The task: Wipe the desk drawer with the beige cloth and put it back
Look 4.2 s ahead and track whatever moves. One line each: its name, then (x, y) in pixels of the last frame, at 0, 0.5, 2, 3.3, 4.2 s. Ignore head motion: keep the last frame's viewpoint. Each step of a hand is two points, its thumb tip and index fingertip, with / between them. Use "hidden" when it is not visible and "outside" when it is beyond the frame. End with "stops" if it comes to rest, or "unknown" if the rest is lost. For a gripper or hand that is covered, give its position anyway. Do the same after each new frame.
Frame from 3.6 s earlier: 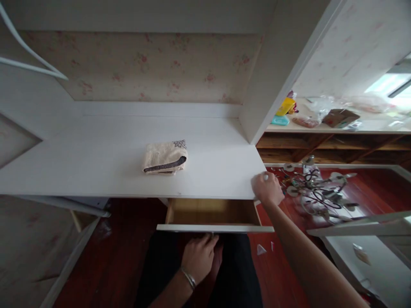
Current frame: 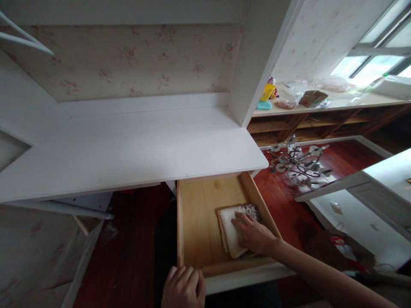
beige patterned cloth: (238, 228) (204, 233) (237, 231) (229, 194) (200, 221)
right hand: (244, 243)/(232, 220) (198, 253)/(195, 229) (244, 249)/(230, 224) (226, 200)/(224, 187) (193, 238)/(191, 212)

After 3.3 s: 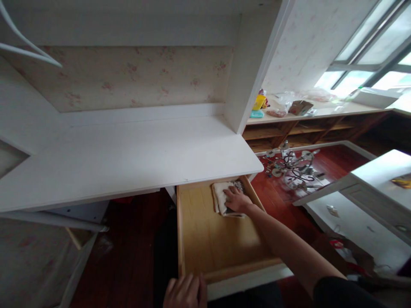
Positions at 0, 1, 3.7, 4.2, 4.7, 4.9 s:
beige patterned cloth: (228, 198) (200, 226) (277, 267) (267, 217) (246, 187) (259, 209)
right hand: (226, 204)/(223, 191) (194, 243)/(192, 217) (307, 272)/(277, 263) (268, 225)/(251, 218) (240, 188)/(234, 186) (261, 216)/(245, 208)

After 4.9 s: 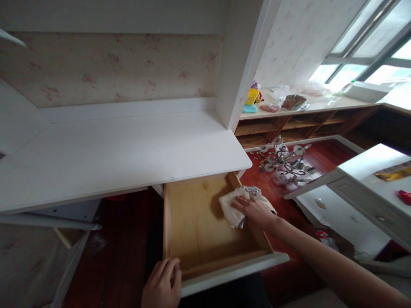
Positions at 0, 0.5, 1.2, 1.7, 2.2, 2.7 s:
beige patterned cloth: (244, 205) (237, 195) (229, 182) (253, 237) (251, 239) (249, 241)
wooden drawer with white front: (211, 229) (206, 227) (211, 228) (208, 225) (210, 220) (208, 224)
left hand: (176, 266)/(179, 261) (174, 266)/(179, 261) (174, 263)/(178, 258) (173, 262)/(177, 254) (162, 262)/(165, 252) (164, 257)/(167, 248)

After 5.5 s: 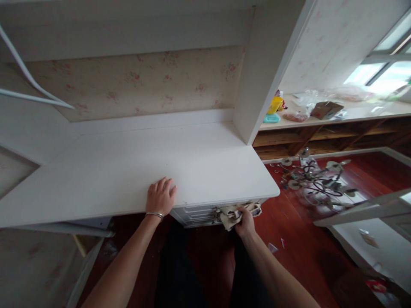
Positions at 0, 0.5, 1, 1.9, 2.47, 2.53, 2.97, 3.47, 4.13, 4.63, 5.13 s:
beige patterned cloth: (236, 214) (246, 211) (184, 221) (247, 212) (183, 225) (178, 225) (200, 220) (237, 213) (218, 215) (186, 223) (215, 219)
right hand: (236, 208)/(237, 203) (244, 206)/(246, 196) (182, 218)/(186, 208) (243, 208)/(245, 200) (180, 220)/(180, 209) (175, 220)/(175, 211) (198, 219)/(199, 213) (235, 212)/(238, 204) (209, 217)/(215, 211) (183, 226)/(187, 218) unknown

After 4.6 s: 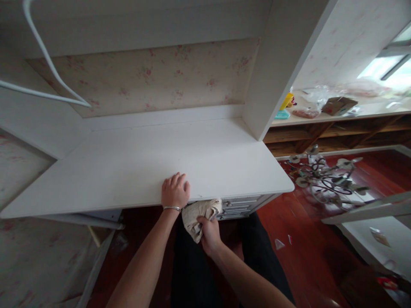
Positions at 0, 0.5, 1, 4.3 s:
beige patterned cloth: (200, 216) (229, 213) (261, 210) (180, 156)

